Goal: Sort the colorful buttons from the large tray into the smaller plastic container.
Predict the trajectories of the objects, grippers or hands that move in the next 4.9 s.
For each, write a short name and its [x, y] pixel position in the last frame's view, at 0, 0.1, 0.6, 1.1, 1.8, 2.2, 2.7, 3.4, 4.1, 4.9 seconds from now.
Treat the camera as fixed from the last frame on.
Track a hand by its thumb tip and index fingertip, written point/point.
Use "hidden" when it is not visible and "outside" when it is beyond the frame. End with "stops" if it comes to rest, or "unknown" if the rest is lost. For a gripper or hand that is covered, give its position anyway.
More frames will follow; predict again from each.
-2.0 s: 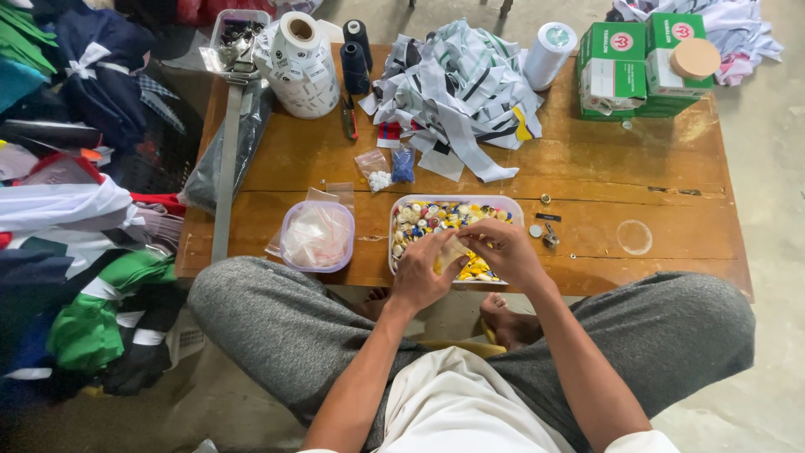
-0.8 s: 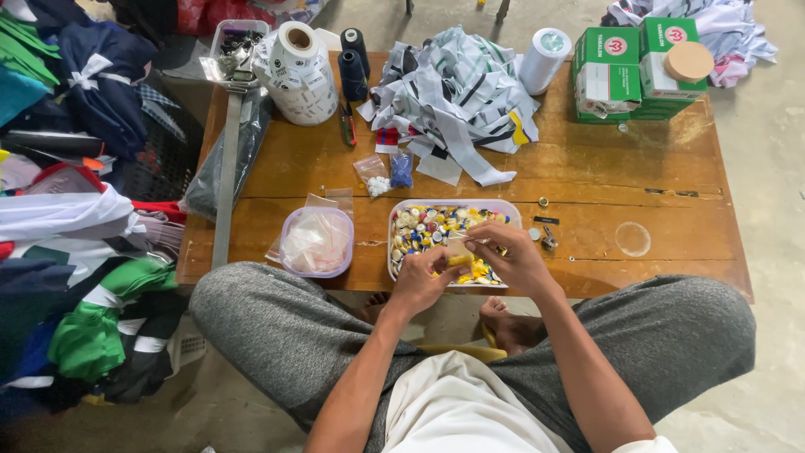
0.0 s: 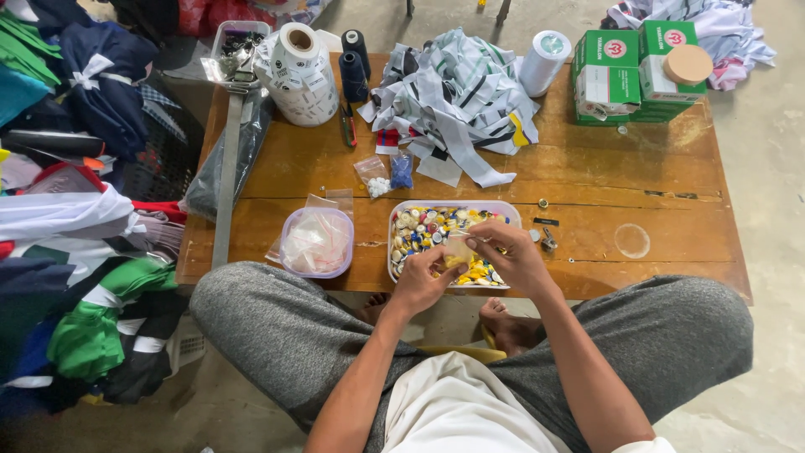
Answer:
small clear zip bag with yellow buttons: [458, 249] [455, 250] [449, 256] [442, 257] [430, 249] stops
left hand: [470, 268]/[461, 261] [467, 262]/[460, 263] [468, 269]/[460, 256] [470, 268]/[451, 234] [452, 250]/[439, 232] [454, 254]/[441, 237] stops
right hand: [472, 243]/[461, 234] [467, 243]/[458, 236] [464, 247]/[452, 239] [456, 256]/[450, 250] [445, 276]/[444, 245] [457, 260]/[451, 253] [469, 228]/[461, 224] [473, 255]/[462, 226] [473, 245]/[463, 233] [461, 238]/[461, 231]

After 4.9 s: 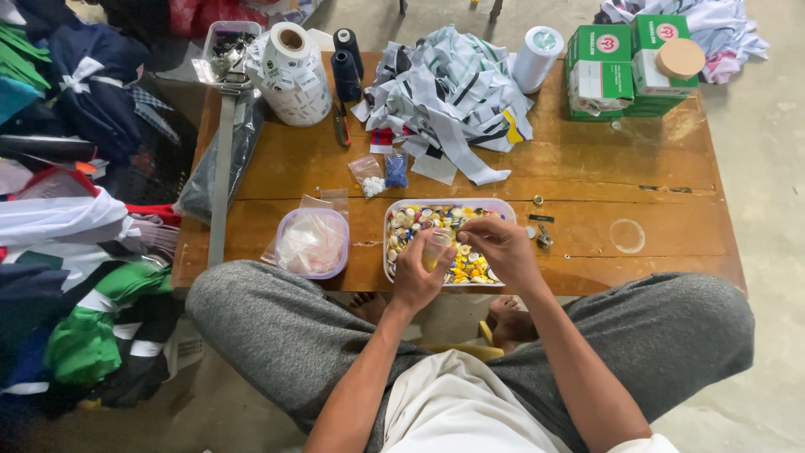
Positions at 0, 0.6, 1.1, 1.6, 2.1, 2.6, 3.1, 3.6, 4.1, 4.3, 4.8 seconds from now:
right hand: [460, 237]/[460, 229] [468, 237]/[466, 227] [477, 234]/[474, 225] [453, 265]/[455, 253] [459, 247]/[455, 238] [460, 249]/[455, 235] [477, 226]/[467, 221] [469, 243]/[466, 219] [475, 240]/[469, 226] [473, 242]/[468, 229] [468, 239]/[465, 226]

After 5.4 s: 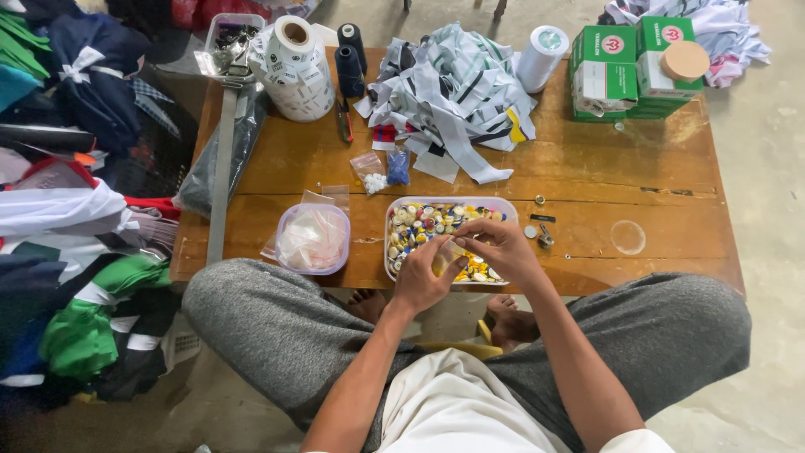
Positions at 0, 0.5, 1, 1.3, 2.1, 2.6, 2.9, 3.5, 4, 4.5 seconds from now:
small clear zip bag with yellow buttons: [448, 254] [441, 250] [452, 247] [453, 246] [453, 246] [453, 244] [453, 246] [437, 249] [425, 242] [429, 244]
left hand: [468, 260]/[456, 244] [465, 259]/[446, 229] [468, 266]/[457, 249] [465, 265]/[457, 251] [463, 254]/[459, 250] [460, 254]/[462, 250] [468, 262]/[461, 251] [463, 259]/[437, 226] [448, 244]/[425, 221] [451, 248]/[428, 221]
right hand: [457, 242]/[455, 231] [457, 248]/[451, 242] [461, 245]/[455, 234] [462, 243]/[458, 233] [461, 239]/[458, 230] [463, 238]/[457, 230] [465, 235]/[461, 226] [455, 251]/[440, 241] [465, 231]/[458, 230] [457, 259]/[450, 249]

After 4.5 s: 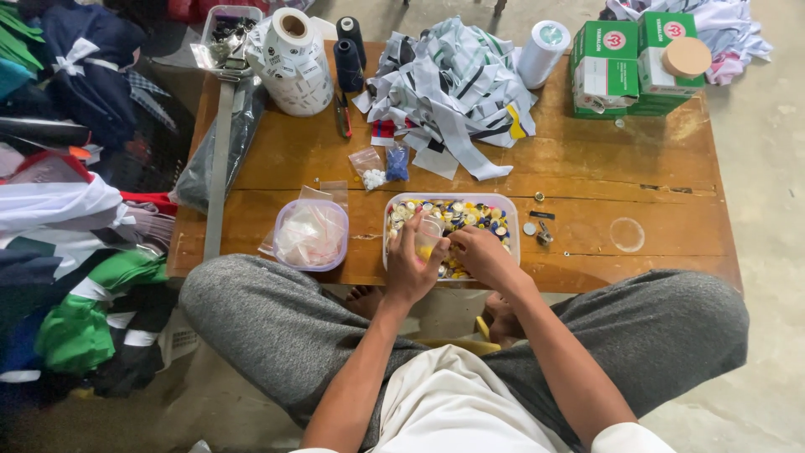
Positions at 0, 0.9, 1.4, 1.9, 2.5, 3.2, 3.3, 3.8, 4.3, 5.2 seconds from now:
small clear zip bag with yellow buttons: [428, 238] [433, 240] [442, 245] [437, 241] [436, 243] stops
left hand: [450, 241]/[427, 214] [455, 245]/[437, 218] [463, 253]/[448, 226] [455, 243]/[445, 222] [457, 244]/[445, 225] [455, 243]/[444, 223] [455, 244]/[444, 224] [455, 244]/[445, 224] [457, 248]/[445, 227] [461, 250]/[446, 228]
right hand: [456, 253]/[449, 243] [464, 232]/[456, 221] [460, 230]/[457, 219] [465, 228]/[460, 216] [456, 252]/[456, 244] [470, 218]/[462, 209] [464, 225]/[460, 213] [461, 242]/[464, 232] [459, 227]/[464, 224] [451, 238]/[448, 231]

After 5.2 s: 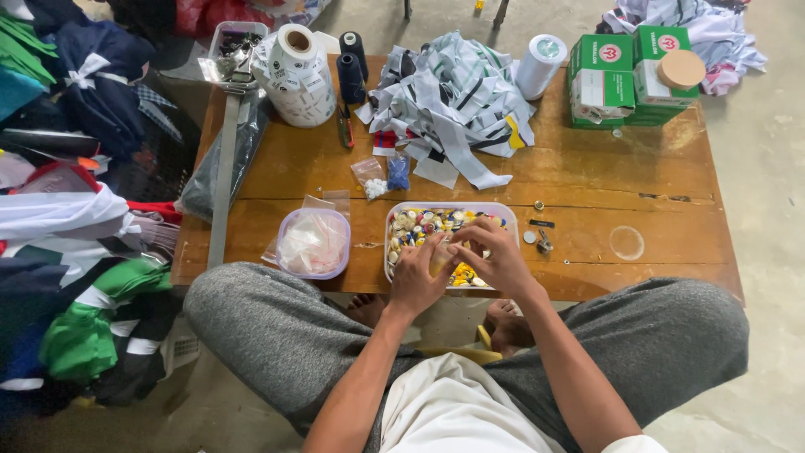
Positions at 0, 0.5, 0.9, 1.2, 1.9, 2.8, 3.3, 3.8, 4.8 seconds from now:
left hand: [462, 259]/[448, 237] [471, 269]/[460, 244] [464, 266]/[459, 250] [465, 274]/[459, 260] [465, 270]/[466, 262] [467, 277]/[461, 257] [466, 277]/[461, 255] [462, 270]/[462, 261] [467, 269]/[459, 265]

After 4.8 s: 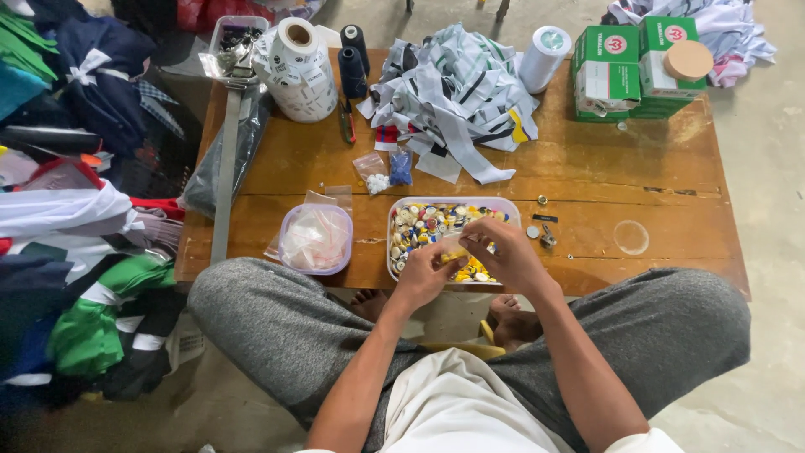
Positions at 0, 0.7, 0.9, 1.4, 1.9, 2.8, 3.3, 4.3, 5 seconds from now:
small clear zip bag with yellow buttons: [453, 248] [446, 250] [442, 253] [441, 251] [435, 248] [432, 246] [435, 245] stops
left hand: [467, 264]/[459, 261] [470, 266]/[455, 243] [467, 262]/[448, 235] [468, 260]/[444, 231] [454, 249]/[447, 237] [454, 248]/[445, 230] [453, 248]/[443, 230] [461, 255]/[449, 233] [461, 254]/[448, 233]
right hand: [466, 242]/[459, 235] [461, 249]/[456, 241] [458, 250]/[455, 244] [471, 228]/[465, 217] [444, 268]/[450, 252] [477, 224]/[468, 218] [486, 218]/[472, 214] [467, 240]/[462, 230] [468, 243]/[462, 232]

